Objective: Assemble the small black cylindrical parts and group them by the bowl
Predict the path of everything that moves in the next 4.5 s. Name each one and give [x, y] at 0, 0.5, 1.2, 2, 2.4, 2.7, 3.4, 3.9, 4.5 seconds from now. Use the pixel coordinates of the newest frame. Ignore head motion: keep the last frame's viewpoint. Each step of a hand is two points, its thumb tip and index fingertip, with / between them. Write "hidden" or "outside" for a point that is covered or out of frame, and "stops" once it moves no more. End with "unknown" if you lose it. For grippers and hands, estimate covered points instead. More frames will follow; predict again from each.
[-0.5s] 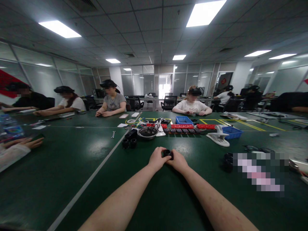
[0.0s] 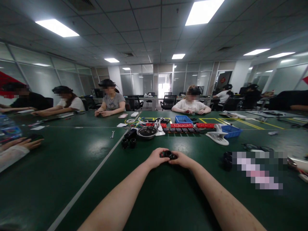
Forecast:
black cylindrical base part: [167, 156] [167, 155] [166, 154] [165, 156] [165, 155] [165, 154] [128, 151] [120, 151] [122, 149]
black cylindrical cap part: [167, 153] [167, 152] [166, 151] [168, 153] [173, 148] [176, 153] [175, 153] [175, 154] [171, 155]
left hand: [169, 160]/[169, 151] [169, 158]/[167, 151] [169, 157]/[165, 151] [169, 160]/[166, 156] [169, 161]/[166, 155] [168, 160]/[164, 154] [133, 152]/[128, 150] [124, 152]/[119, 149] [148, 160]/[146, 149]
right hand: [169, 162]/[167, 157] [166, 160]/[168, 152] [167, 158]/[169, 156] [167, 156]/[167, 150] [172, 150]/[174, 142] [175, 155]/[177, 146] [172, 156]/[175, 148] [173, 157]/[175, 147] [172, 150]/[173, 153]

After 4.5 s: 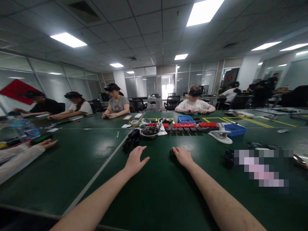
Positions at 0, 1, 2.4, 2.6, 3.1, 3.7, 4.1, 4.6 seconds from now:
black cylindrical cap part: [172, 153] [121, 138] hidden hidden hidden hidden hidden hidden
black cylindrical fitting: [229, 162] [229, 162] [229, 162] [229, 162] [229, 162] [179, 147] [170, 150] [169, 148]
left hand: [149, 157]/[147, 147] [125, 139]/[120, 135] [128, 143]/[124, 136] [158, 160]/[159, 146] [178, 157]/[172, 148] [168, 144]/[166, 139] [165, 142]/[165, 139] [171, 152]/[171, 145]
right hand: [173, 148]/[174, 151] [172, 149]/[173, 154] [173, 149]/[174, 154] [180, 142]/[176, 144] [227, 143]/[235, 145] [178, 146]/[178, 140] [169, 157]/[169, 148] [171, 155]/[169, 150]

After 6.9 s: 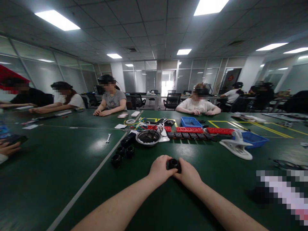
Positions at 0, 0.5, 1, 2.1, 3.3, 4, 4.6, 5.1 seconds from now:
black cylindrical fitting: [173, 166] [174, 169] [174, 168] [176, 172] [173, 170] stops
left hand: [175, 171]/[172, 161] [177, 177]/[176, 165] [177, 176]/[177, 164] [179, 183]/[177, 168] [178, 179]/[173, 167] [178, 178]/[173, 167] [176, 181]/[175, 167] [176, 177]/[175, 166]
right hand: [173, 172]/[176, 166] [177, 179]/[174, 170] [175, 179]/[172, 164] [178, 184]/[176, 175] [172, 178]/[176, 172] [172, 177]/[177, 171] [176, 182]/[176, 173] [176, 180]/[172, 169]

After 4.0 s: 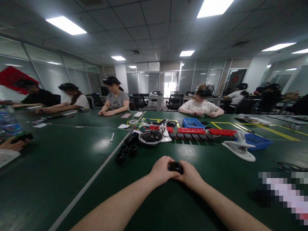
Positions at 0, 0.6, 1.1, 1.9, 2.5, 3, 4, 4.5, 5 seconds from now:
left hand: [179, 176]/[175, 165] [178, 179]/[177, 166] [177, 175]/[176, 164] [177, 173]/[175, 159] [178, 175]/[177, 164] stops
right hand: [174, 176]/[178, 170] [178, 180]/[177, 172] [177, 178]/[174, 167] [176, 178]/[173, 161] [177, 177]/[177, 169] [177, 177]/[174, 166] [178, 178]/[177, 171] [176, 179]/[173, 164] [176, 179]/[176, 170]

